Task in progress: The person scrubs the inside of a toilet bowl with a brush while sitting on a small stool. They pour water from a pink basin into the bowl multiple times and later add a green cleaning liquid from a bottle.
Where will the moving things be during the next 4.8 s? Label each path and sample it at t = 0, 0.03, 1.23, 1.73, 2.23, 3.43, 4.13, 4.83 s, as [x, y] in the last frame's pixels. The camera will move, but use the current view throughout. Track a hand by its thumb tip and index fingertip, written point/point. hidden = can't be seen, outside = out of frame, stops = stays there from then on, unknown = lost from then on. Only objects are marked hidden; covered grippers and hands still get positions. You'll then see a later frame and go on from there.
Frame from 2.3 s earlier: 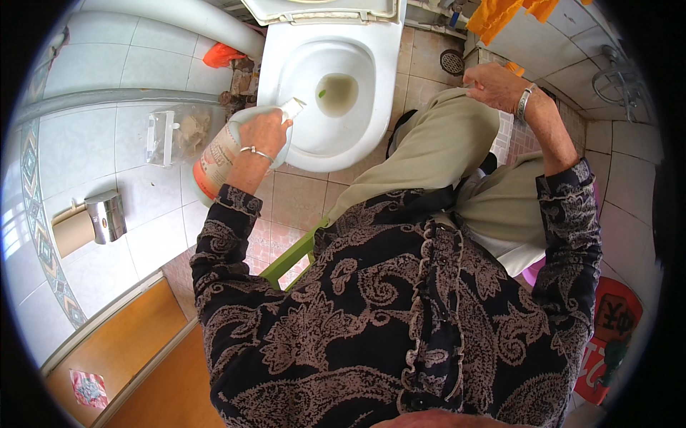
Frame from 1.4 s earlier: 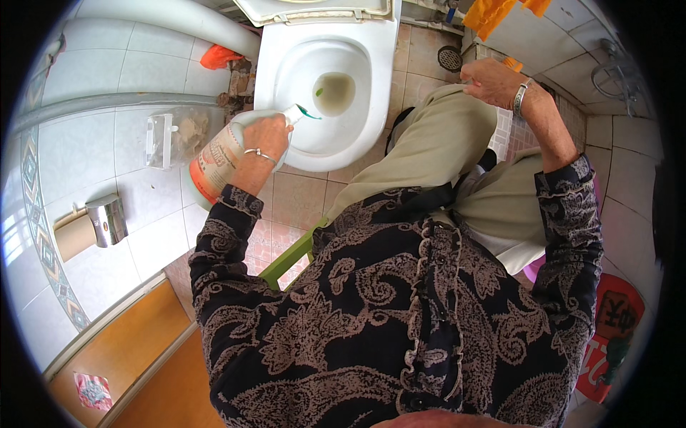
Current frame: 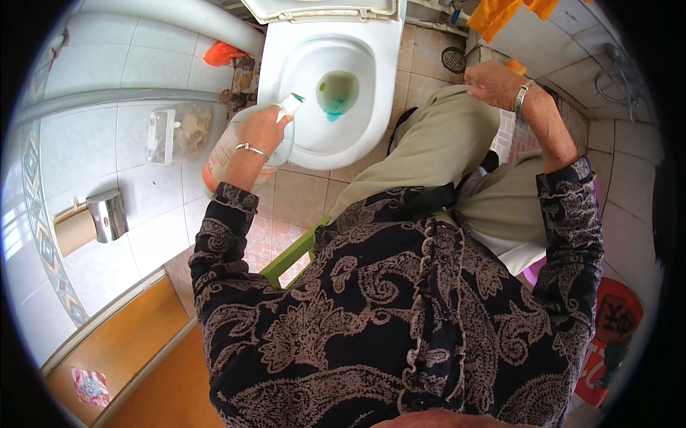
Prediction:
translucent cleaner jug with orange label: [242, 148] [242, 147] [244, 149] [244, 148] [243, 149] [255, 148] [247, 150] [227, 139]
left hand: [288, 117]/[275, 117] [289, 117]/[276, 117] [300, 120]/[287, 120] [302, 121]/[290, 122] [305, 122]/[293, 122] [266, 114]/[257, 115] [241, 120]/[236, 116] [199, 124]/[201, 134]

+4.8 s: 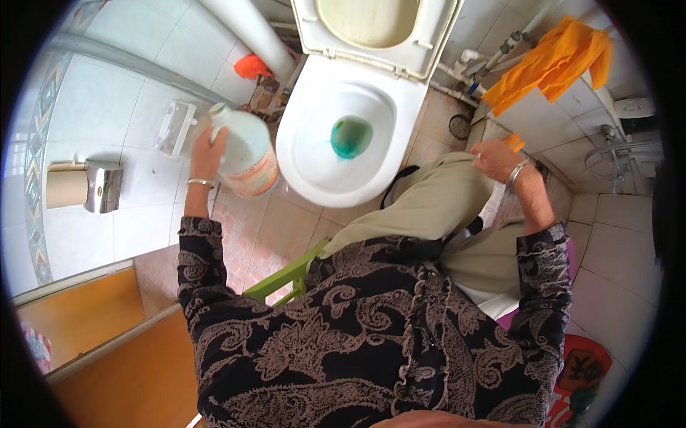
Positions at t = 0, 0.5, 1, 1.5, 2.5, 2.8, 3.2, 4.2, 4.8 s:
translucent cleaner jug with orange label: [244, 152] [239, 149] [234, 142] [225, 76] [217, 70] [223, 108] [247, 173] [222, 220] [218, 209]
left hand: [223, 129]/[220, 139] [222, 136]/[225, 144] [230, 131]/[229, 139] [216, 77]/[218, 83] [211, 70]/[212, 79] [229, 114]/[231, 122] [254, 181]/[254, 189] [221, 235]/[222, 240] [282, 123]/[283, 120]
right hand: [477, 162]/[478, 156] [473, 109]/[468, 93] outside outside outside outside outside outside outside

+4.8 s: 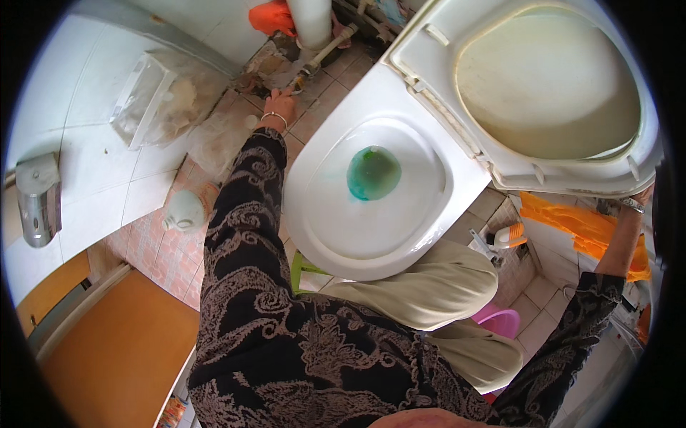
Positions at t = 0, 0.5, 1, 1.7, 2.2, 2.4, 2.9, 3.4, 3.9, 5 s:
clear plastic bag with dark scraps: [274, 73] [291, 73] [272, 64] [264, 54] [240, 113] [260, 154] [247, 200] [235, 246] [232, 260] [247, 269]
left hand: [291, 108]/[293, 103] [323, 98]/[322, 95] [254, 47]/[253, 45] outside [168, 23]/[175, 8] [176, 79]/[195, 43] [171, 237]/[189, 194] [145, 231]/[155, 221] [141, 274]/[162, 269] [169, 320]/[199, 302]
right hand: [642, 144]/[640, 131] [640, 159]/[641, 146] [637, 137]/[639, 124] [635, 117]/[630, 106] [555, 142]/[556, 128] [319, 178]/[307, 159] [300, 188]/[297, 182] [300, 247]/[293, 244] [296, 254]/[290, 250] [300, 237]/[286, 229]

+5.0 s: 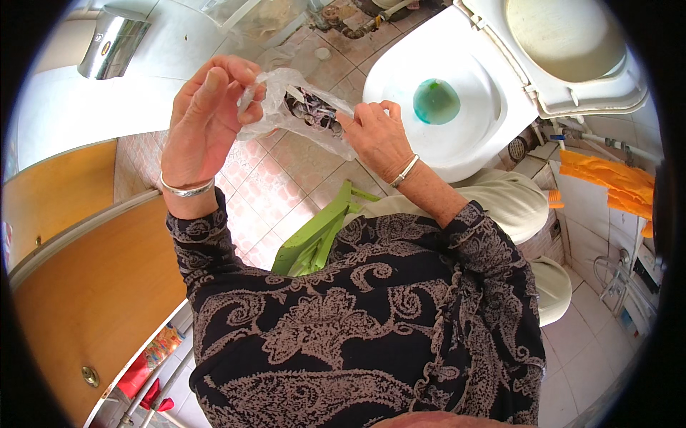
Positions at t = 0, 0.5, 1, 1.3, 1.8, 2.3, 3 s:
clear plastic bag with dark scraps: [300, 107] [298, 110] [284, 99] [282, 92] [243, 73] [212, 79] [206, 106]
left hand: [206, 69]/[245, 76] [228, 65]/[245, 69] [237, 61]/[246, 64] [232, 63]/[236, 68] [175, 43]/[183, 45] [149, 58]/[159, 63] [145, 102]/[158, 98]
right hand: [355, 129]/[343, 115] [357, 145]/[343, 145] [456, 108]/[448, 96] [542, 122]/[539, 110] [585, 172]/[583, 159] [581, 187]/[579, 175] [591, 218]/[589, 212]

